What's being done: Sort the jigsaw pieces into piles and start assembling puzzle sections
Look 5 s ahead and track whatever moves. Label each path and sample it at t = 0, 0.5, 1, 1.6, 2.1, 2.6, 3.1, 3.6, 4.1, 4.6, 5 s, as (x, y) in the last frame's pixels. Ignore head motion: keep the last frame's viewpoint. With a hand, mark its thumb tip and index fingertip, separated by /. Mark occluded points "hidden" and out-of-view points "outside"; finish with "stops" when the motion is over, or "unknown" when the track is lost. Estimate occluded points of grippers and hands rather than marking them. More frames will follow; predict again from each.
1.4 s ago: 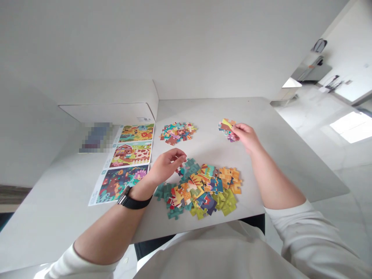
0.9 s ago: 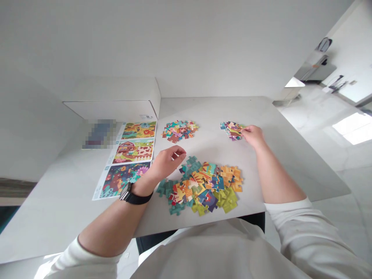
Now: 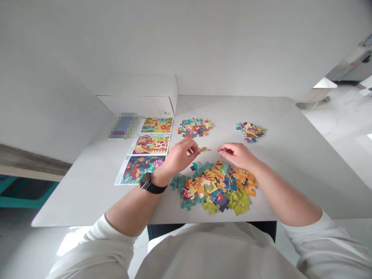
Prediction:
olive green jigsaw piece: (203, 150) (211, 150) (208, 163) (185, 133) (215, 143) (257, 129) (254, 131) stops
dark teal jigsaw piece: hidden hidden hidden (196, 166) (196, 166) (196, 166) (196, 166) (194, 146) (185, 135) hidden hidden
left hand: (198, 152)/(197, 153) (202, 154)/(200, 158) (209, 157)/(208, 157) (184, 137)/(180, 137) (207, 152)/(201, 154) (202, 149)/(198, 151) (196, 166)/(199, 160) (192, 147)/(188, 148) (184, 135)/(178, 137) (200, 160)/(200, 157) (202, 169)/(200, 169)
right hand: (219, 153)/(218, 154) (215, 153)/(219, 159) (211, 164)/(216, 168) (219, 149)/(217, 154) (218, 147)/(219, 150) (257, 126)/(261, 132) (232, 144)/(233, 146) (225, 150)/(226, 153) (225, 151)/(225, 154) (222, 155)/(220, 156) (219, 158)/(216, 158)

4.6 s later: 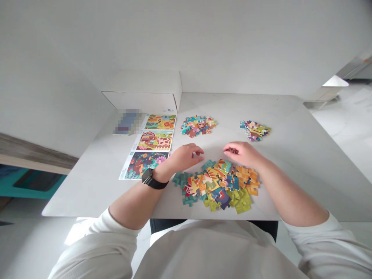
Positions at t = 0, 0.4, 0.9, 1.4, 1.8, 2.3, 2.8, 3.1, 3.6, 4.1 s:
pale green and red jigsaw piece: hidden (207, 164) (214, 150) (216, 146) (216, 145) (215, 143) (260, 121) (258, 129) stops
turquoise jigsaw piece with red and yellow stripes: (225, 166) (225, 166) (225, 166) (225, 166) (225, 166) (225, 166) (225, 166) (225, 166) (224, 164) (221, 142)
left hand: (203, 157)/(202, 155) (204, 166)/(202, 166) (207, 157)/(205, 156) (208, 150)/(205, 152) (209, 149)/(204, 152) (208, 147)/(204, 152) (207, 148)/(205, 149) (208, 151)/(206, 151) (207, 157)/(207, 158) (212, 155)/(209, 154)
right hand: (225, 153)/(223, 154) (222, 156)/(219, 156) (222, 150)/(221, 158) (221, 150)/(223, 156) (221, 151)/(221, 153) (220, 150)/(222, 154) (259, 127)/(262, 130) (260, 135)/(263, 137) (226, 166)/(225, 160) (226, 146)/(229, 146)

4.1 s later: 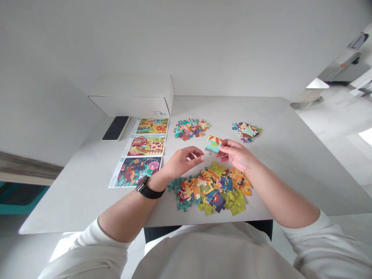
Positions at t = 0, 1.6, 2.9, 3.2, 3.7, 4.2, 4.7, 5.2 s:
turquoise jigsaw piece with red and yellow stripes: (213, 144) (249, 130) (245, 129) (245, 129) hidden hidden hidden hidden
orange, olive and purple jigsaw piece: hidden hidden (207, 153) (207, 151) (232, 129) (251, 130) stops
orange and yellow striped jigsaw piece: hidden hidden hidden hidden hidden hidden (207, 173) (208, 164)
left hand: (205, 158)/(203, 157) (202, 153)/(199, 154) (202, 152)/(198, 158) (202, 151)/(198, 158) (203, 154)/(200, 159) (203, 155)/(200, 158) (202, 157)/(201, 159) (205, 161)/(202, 162)
right hand: (218, 148)/(221, 148) (250, 132)/(257, 132) (217, 155)/(218, 152) (216, 150)/(216, 150) (239, 129)/(239, 133) (256, 127)/(256, 133) (214, 171)/(210, 164) (210, 159)/(211, 158)

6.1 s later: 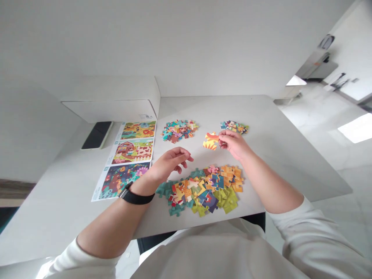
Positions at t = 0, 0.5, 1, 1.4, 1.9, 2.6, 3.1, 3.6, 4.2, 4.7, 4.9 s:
orange and yellow striped jigsaw piece: (211, 141) (236, 128) (227, 133) (223, 135) (219, 135) stops
pink and brown jigsaw piece: (213, 170) (213, 170) (213, 170) (213, 170) (213, 170) (210, 167) (200, 160) (224, 130) (233, 131) hidden hidden
right hand: (219, 136)/(221, 138) (242, 127)/(244, 128) (230, 134)/(233, 131) (227, 134)/(230, 126) (230, 135)/(233, 136) (211, 164)/(211, 162) (203, 157)/(204, 156) (225, 130)/(227, 133) (236, 129)/(235, 122) (224, 144)/(221, 139) (226, 171)/(221, 164)

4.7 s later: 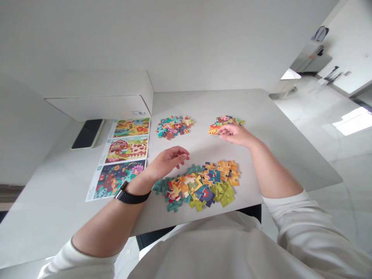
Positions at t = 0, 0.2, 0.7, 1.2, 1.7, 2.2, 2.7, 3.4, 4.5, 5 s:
orange jigsaw piece with red and navy reverse: (223, 165) (223, 165) (220, 146) (224, 129) (225, 132) (237, 126) hidden hidden hidden hidden
orange jigsaw piece with blue and purple reverse: hidden hidden (232, 166) (232, 166) (232, 166) (232, 166) (232, 166) (232, 165) (192, 149) (192, 145)
right hand: (219, 139)/(217, 134) (222, 166)/(217, 160) (219, 143)/(221, 143) (227, 125)/(229, 127) (227, 130)/(226, 127) (239, 128)/(239, 126) (227, 153)/(226, 148) (233, 165)/(229, 160) (202, 150)/(200, 144) (198, 147)/(199, 149)

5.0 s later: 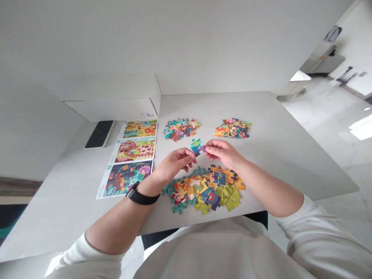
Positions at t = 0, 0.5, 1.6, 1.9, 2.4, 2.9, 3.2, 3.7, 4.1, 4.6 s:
orange jigsaw piece with blue and purple reverse: (199, 147) (251, 114) hidden hidden hidden hidden hidden hidden hidden hidden
blue jigsaw piece with orange streak: (219, 178) (219, 178) (219, 169) (214, 157) (200, 157) (204, 145) (204, 145) (203, 144) (228, 126) (244, 130)
yellow-orange jigsaw piece with light blue reverse: hidden hidden hidden (208, 157) (194, 155) (190, 149) (189, 146) (189, 146) (188, 145) (190, 148)
left hand: (197, 156)/(193, 159) (195, 154)/(193, 158) (194, 154)/(193, 156) (196, 156)/(194, 156) (197, 157)/(192, 156) (186, 146)/(185, 149) (185, 144)/(184, 146) (185, 145)/(183, 148) (184, 144)/(183, 147) (188, 149)/(184, 143)
right hand: (204, 149)/(206, 152) (252, 115)/(255, 119) (215, 166)/(214, 163) (211, 155)/(212, 152) (203, 156)/(204, 153) (209, 146)/(212, 145) (210, 145)/(213, 145) (210, 145)/(213, 144) (230, 126)/(235, 127) (247, 127)/(251, 128)

